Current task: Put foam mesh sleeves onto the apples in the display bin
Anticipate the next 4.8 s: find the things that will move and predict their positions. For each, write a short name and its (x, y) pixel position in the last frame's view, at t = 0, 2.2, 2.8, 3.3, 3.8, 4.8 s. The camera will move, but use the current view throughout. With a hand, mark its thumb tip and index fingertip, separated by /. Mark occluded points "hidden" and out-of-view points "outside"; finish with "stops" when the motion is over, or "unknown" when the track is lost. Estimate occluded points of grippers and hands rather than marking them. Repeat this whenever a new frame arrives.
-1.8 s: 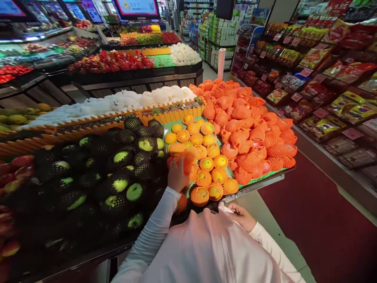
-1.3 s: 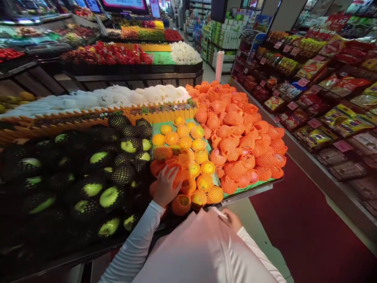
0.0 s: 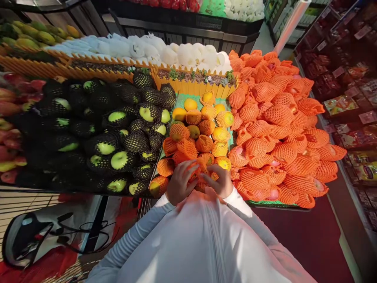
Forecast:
orange foam mesh sleeve: hidden hidden (215, 210) (223, 197) (227, 193) (244, 172)
left hand: (196, 177)/(199, 166) (171, 204)/(175, 205) (204, 210)/(200, 207) (207, 212)/(209, 207) (211, 208)/(214, 209) (194, 127)/(184, 116)
right hand: (201, 174)/(205, 174) (209, 215)/(209, 201) (223, 216)/(225, 206) (236, 192)/(229, 195) (241, 191)/(222, 184) (255, 170)/(248, 157)

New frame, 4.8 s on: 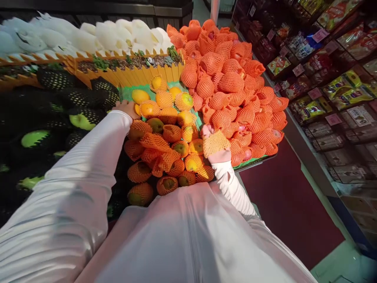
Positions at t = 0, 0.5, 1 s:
orange foam mesh sleeve: (216, 144) (242, 136) (230, 138)
round yellow-orange fruit: (133, 110) (135, 109) (86, 100)
left hand: (153, 119)/(137, 110) (147, 101)/(132, 104) (64, 93)/(90, 93)
right hand: (224, 138)/(214, 129) (236, 128)/(230, 123) (235, 125)/(230, 110)

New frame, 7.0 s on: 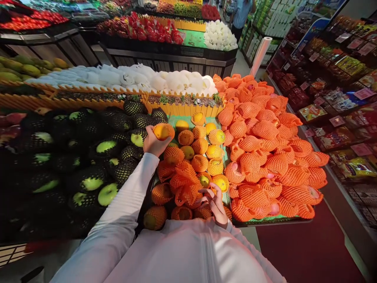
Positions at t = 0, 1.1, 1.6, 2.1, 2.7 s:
orange foam mesh sleeve: (163, 132) (180, 125) (170, 135) stops
round yellow-orange fruit: (163, 131) (180, 123) (170, 134) stops
round yellow-orange fruit: (182, 126) hidden (191, 140) (216, 193) (204, 199)
left hand: (171, 138)/(156, 128) (194, 122)/(186, 120) (195, 148)/(192, 130) (188, 186)/(189, 171) (177, 181)/(177, 178)
right hand: (208, 201)/(211, 186) (218, 196)/(215, 185) (210, 197)/(209, 184) (207, 201)/(215, 189) (202, 209)/(207, 186)

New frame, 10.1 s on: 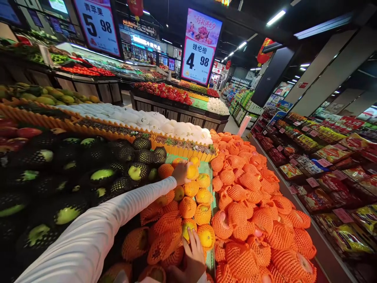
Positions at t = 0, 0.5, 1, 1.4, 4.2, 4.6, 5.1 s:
round yellow-orange fruit: (191, 171) (185, 225) (189, 248) (186, 265) hidden hidden hidden
left hand: (189, 180)/(192, 167) (179, 242)/(189, 217) (180, 276)/(191, 264) (158, 255)/(162, 239) (170, 254)/(167, 259) (168, 257)/(171, 255) (166, 263)/(171, 254)

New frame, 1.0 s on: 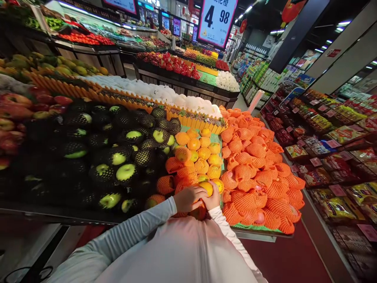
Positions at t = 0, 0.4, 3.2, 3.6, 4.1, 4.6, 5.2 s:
round yellow-orange fruit: (206, 189) (204, 199) hidden hidden hidden hidden (201, 201)
left hand: (201, 201)/(208, 196) (184, 191)/(185, 182) (192, 192)/(190, 194) (190, 194)/(192, 194) (189, 197)/(191, 193) (187, 200)/(191, 192) (192, 200)/(192, 199)
right hand: (202, 192)/(208, 181) (196, 204)/(201, 191) (208, 188)/(210, 193) (207, 187)/(209, 191) (206, 196)/(207, 189) (204, 203)/(202, 201) (201, 207)/(202, 192)

